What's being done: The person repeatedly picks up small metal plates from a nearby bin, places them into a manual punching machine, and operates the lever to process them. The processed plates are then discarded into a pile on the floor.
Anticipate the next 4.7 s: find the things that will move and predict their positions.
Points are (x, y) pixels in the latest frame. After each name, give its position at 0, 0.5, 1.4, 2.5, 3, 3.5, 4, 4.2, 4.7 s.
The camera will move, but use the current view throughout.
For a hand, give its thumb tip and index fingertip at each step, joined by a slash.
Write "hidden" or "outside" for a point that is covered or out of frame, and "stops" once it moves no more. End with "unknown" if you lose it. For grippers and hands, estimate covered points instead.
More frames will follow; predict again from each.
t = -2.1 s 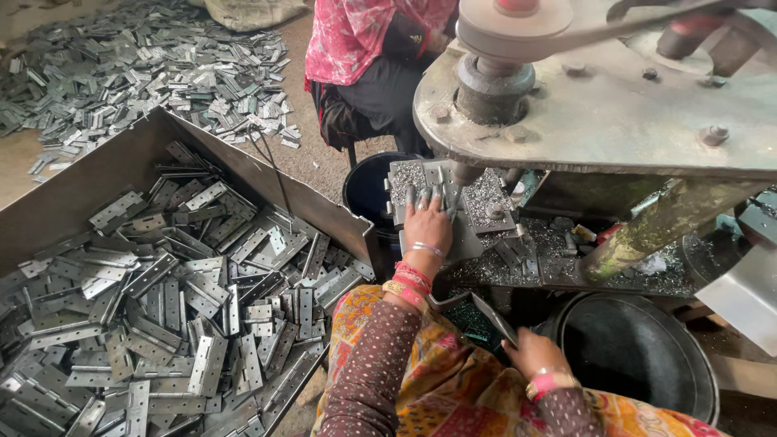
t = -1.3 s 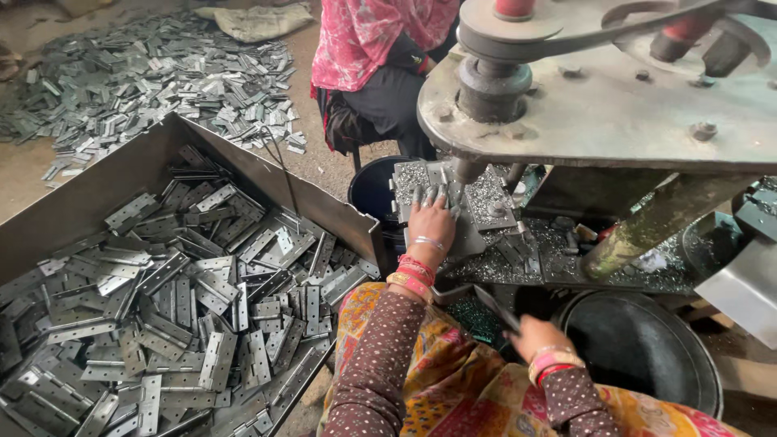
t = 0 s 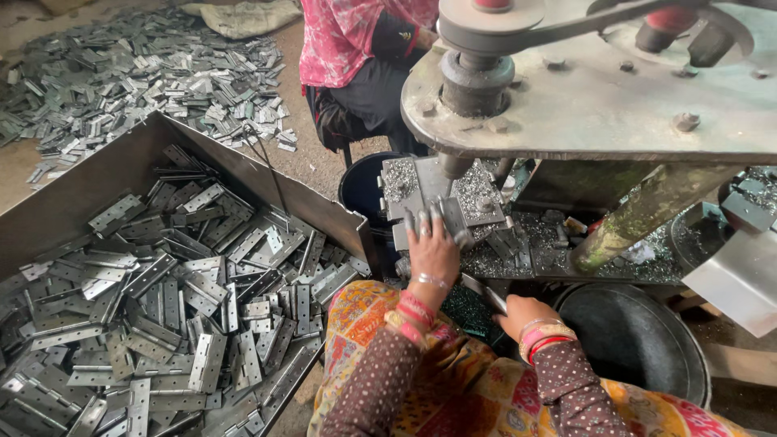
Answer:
metal machine lever handle: (489, 296) (488, 306) (489, 305) (508, 300) (501, 290) (498, 294) (497, 288) stops
perforated steel hinge: (444, 220) (441, 207) (433, 187) (431, 178) stops
perforated steel hinge: hidden hidden hidden (269, 334) (261, 329) (417, 210) (450, 218) (445, 204) (444, 198)
left hand: (465, 235)/(439, 218) (456, 226)/(439, 217) (445, 222)/(439, 220) (285, 344)/(273, 325) (266, 342)/(257, 333) (435, 223)/(422, 212) (463, 245)/(450, 234) (454, 234)/(443, 220) (453, 228)/(447, 224)
right hand: (498, 318)/(513, 312) (497, 325)/(512, 322) (496, 327)/(510, 326) (511, 323)/(533, 322) (507, 315)/(533, 313) (507, 321)/(529, 318) (507, 309)/(524, 304) (507, 312)/(525, 307) (512, 317)/(532, 312)

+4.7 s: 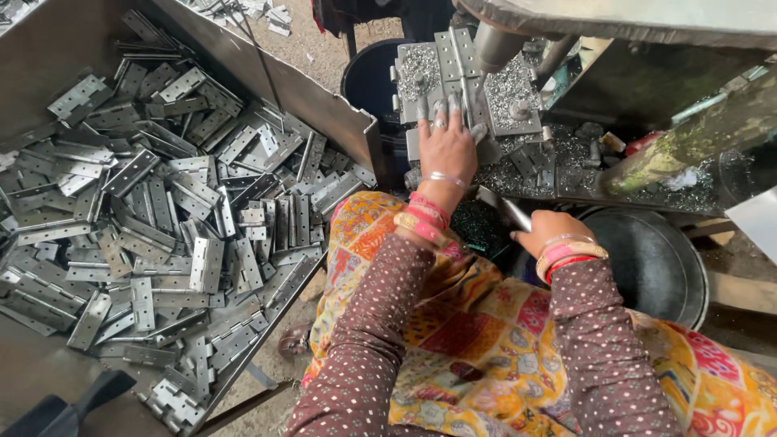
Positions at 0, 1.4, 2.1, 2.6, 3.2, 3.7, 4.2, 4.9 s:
metal machine lever handle: (510, 211) (508, 233) (510, 219) (505, 214) (506, 221) (498, 235) (501, 230) (503, 223)
perforated steel hinge: (465, 103) (459, 96) (469, 136) (447, 124) (465, 140) (459, 132) (461, 110) (455, 95)
left hand: (471, 140)/(464, 136) (468, 131)/(463, 131) (478, 182)/(475, 177) (472, 123)/(466, 125) (497, 161)/(462, 123) (482, 144)/(455, 118) (477, 141)/(459, 132) (469, 123)/(463, 118)
right hand: (518, 241)/(539, 237) (512, 253)/(531, 250) (512, 240)/(532, 235) (513, 240)/(530, 234) (511, 245)/(529, 240) (504, 260)/(520, 257) (504, 251)/(521, 248) (506, 246)/(526, 243)

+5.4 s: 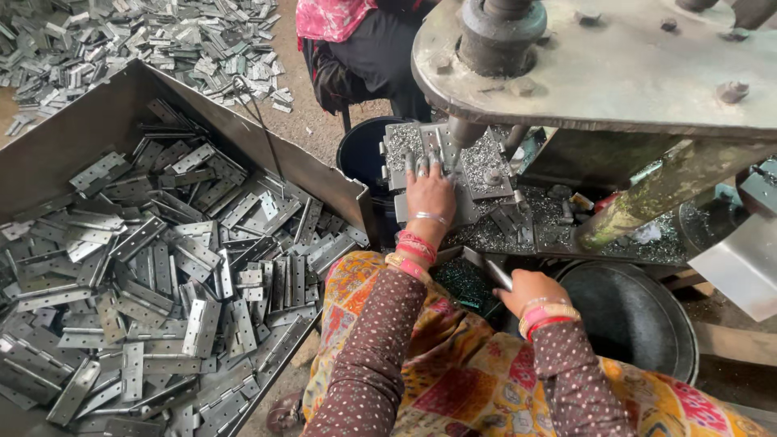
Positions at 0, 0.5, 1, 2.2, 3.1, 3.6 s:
perforated steel hinge: hidden hidden (246, 270) (448, 189) (445, 177) (449, 175)
left hand: (453, 178)/(446, 175) (378, 217)/(376, 204) (250, 276)/(249, 272) (465, 206)/(442, 182) (460, 199)/(448, 194) (461, 202)/(451, 199)

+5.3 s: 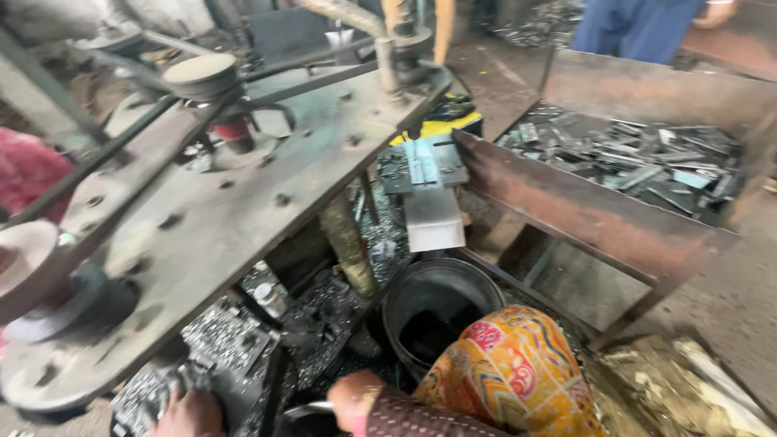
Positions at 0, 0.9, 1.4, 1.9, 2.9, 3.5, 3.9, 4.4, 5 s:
metal machine lever handle: (311, 409) (317, 418) (323, 412) (323, 405) (306, 416) (320, 416) (320, 422) (320, 421) (330, 406)
perforated steel hinge: (185, 382) (142, 397) (131, 389) outside outside (167, 432) (154, 417) (135, 419) (119, 422)
left hand: (203, 409)/(192, 388) (184, 402)/(180, 404) (177, 401)/(179, 403) outside (220, 424)/(194, 431) (206, 426)/(196, 427) (200, 417)/(196, 421) (193, 425)/(192, 420) outside
right hand: outside (337, 429)/(345, 410) (348, 426)/(353, 410) (336, 415)/(342, 396) (326, 426)/(332, 405) (347, 421)/(353, 403) outside/(349, 420) (337, 436)/(346, 416) (347, 424)/(359, 403)

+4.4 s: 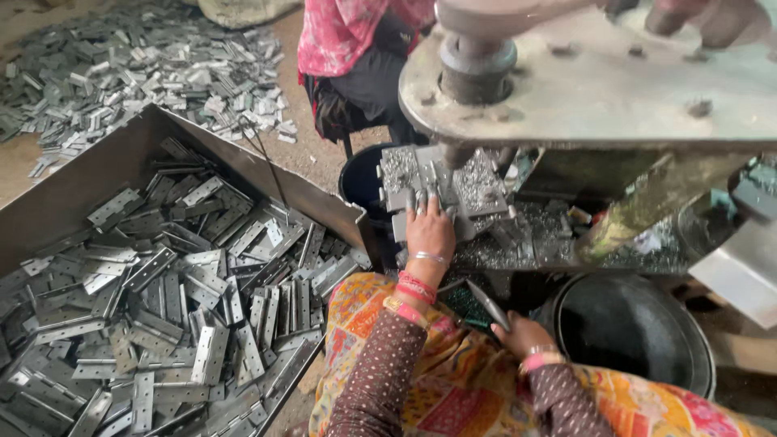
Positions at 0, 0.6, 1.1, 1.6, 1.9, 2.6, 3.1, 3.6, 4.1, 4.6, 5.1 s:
metal machine lever handle: (488, 306) (498, 306) (503, 299) (503, 291) (503, 295) (497, 296) (498, 299) (492, 300) (492, 313) stops
perforated steel hinge: hidden hidden (272, 307) (287, 299) (289, 298) (410, 204) (453, 235) (449, 207) (446, 206) (443, 199) (436, 188)
left hand: (447, 220)/(444, 216) (438, 229)/(434, 225) (290, 329)/(284, 318) (307, 330)/(302, 309) (308, 324)/(308, 304) (422, 227)/(404, 189) (474, 264)/(451, 248) (466, 228)/(444, 208) (462, 225)/(446, 212) (460, 216)/(446, 218) (450, 204)/(442, 199)
right hand: (491, 327)/(505, 324) (500, 330)/(517, 328) (508, 322)/(527, 324) (510, 315)/(531, 314) (510, 318)/(530, 315) (505, 318)/(522, 316) (507, 321)/(521, 315) (501, 330)/(521, 333) stops

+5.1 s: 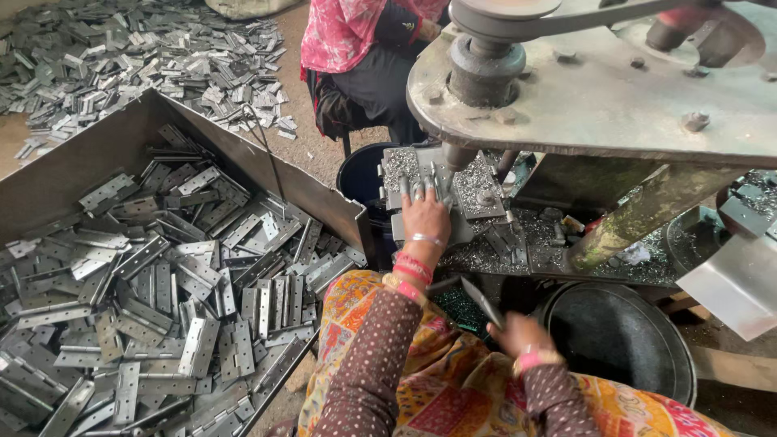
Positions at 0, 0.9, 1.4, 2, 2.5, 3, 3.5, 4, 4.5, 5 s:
metal machine lever handle: (483, 303) (493, 297) (485, 292) (485, 285) (485, 285) (478, 295) (483, 304) (484, 304) (482, 310) (486, 312)
perforated steel hinge: (433, 182) (438, 186) (441, 225) (443, 226) (449, 212) (441, 209) (442, 201) (440, 191) (433, 185) (431, 175)
left hand: (447, 199)/(440, 193) (457, 214)/(445, 216) (461, 237)/(456, 233) (459, 245)/(432, 221) (468, 234)/(445, 205) (453, 228)/(439, 212) (457, 224)/(440, 210) (451, 219)/(441, 212) (446, 210)/(435, 212) (443, 215)/(441, 211)
right hand: (490, 326)/(507, 326) (494, 307)/(513, 309) (499, 287)/(519, 284) (488, 295)/(508, 304) (487, 303)/(508, 307) (486, 316)/(504, 318) (487, 323)/(499, 321) (487, 332)/(500, 332) (487, 327)/(503, 329) (493, 329)/(510, 332)

